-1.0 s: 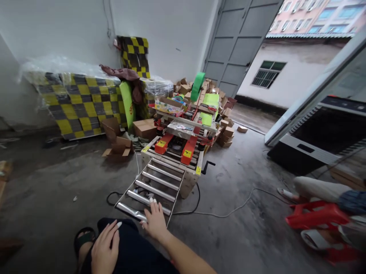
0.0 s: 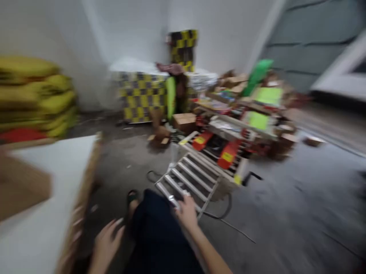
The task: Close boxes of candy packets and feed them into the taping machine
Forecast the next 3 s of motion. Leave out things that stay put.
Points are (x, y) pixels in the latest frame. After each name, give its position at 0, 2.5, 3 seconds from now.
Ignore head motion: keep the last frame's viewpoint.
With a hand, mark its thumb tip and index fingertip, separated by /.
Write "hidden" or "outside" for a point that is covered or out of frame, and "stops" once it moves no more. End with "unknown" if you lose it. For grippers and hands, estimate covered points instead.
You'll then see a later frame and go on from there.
cardboard box of candy packets: (22, 185) (203, 182) (198, 180)
left hand: (128, 221)/(126, 221) (220, 201)/(221, 199) (187, 180)/(181, 175)

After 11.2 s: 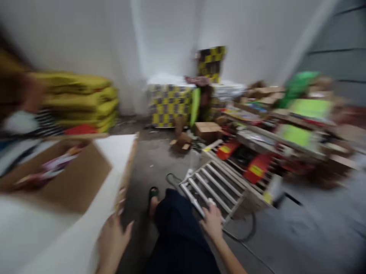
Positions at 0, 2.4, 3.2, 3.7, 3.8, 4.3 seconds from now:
cardboard box of candy packets: (60, 175) (217, 187) (221, 185) (222, 186) (223, 187) (221, 193)
left hand: (131, 218)/(123, 209) (208, 197)/(208, 201) (227, 204)/(221, 208) (227, 200)/(229, 188) (222, 193)/(225, 175) (216, 191)/(214, 186)
right hand: (200, 220)/(202, 210) (240, 190)/(246, 198) (239, 209)/(230, 192) (235, 199)/(229, 190) (231, 194)/(230, 189) (232, 190)/(237, 181)

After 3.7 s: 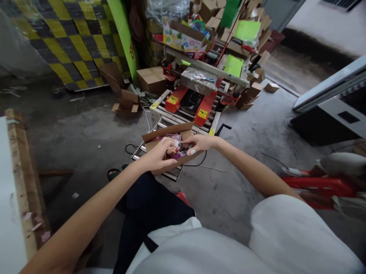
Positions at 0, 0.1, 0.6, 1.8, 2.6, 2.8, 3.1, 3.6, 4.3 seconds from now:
cardboard box of candy packets: (170, 148) (172, 148) (172, 153) (182, 153) (179, 154) (179, 145) (186, 118) (184, 109) hidden
left hand: (176, 159)/(177, 147) (172, 153)/(172, 135) (167, 152)/(165, 149) (176, 148)/(178, 140) (172, 151)/(174, 141) (170, 147)/(171, 138) (167, 153)/(165, 144) (158, 167)/(156, 162) (151, 165)/(152, 160)
right hand: (185, 154)/(180, 146) (182, 150)/(181, 144) (183, 144)/(186, 135) (185, 152)/(188, 139) (169, 187)/(173, 156) (171, 172)/(172, 146) (178, 128)/(180, 113) (166, 152)/(170, 141) (159, 164)/(160, 154)

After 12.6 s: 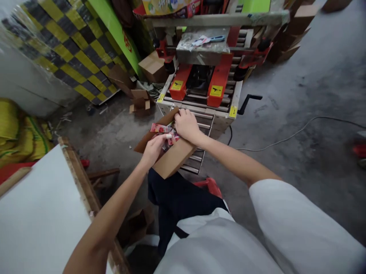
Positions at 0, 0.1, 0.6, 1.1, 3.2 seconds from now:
cardboard box of candy packets: (168, 143) (169, 143) (168, 143) (174, 147) (180, 143)
left hand: (163, 138)/(173, 137) (160, 137)/(168, 135) (154, 123)/(159, 131) (163, 135)/(165, 126) (173, 144)/(175, 138)
right hand: (176, 121)/(177, 119) (176, 121)/(176, 119) (165, 139)/(162, 139) (166, 133)/(167, 134) (184, 131)/(189, 118)

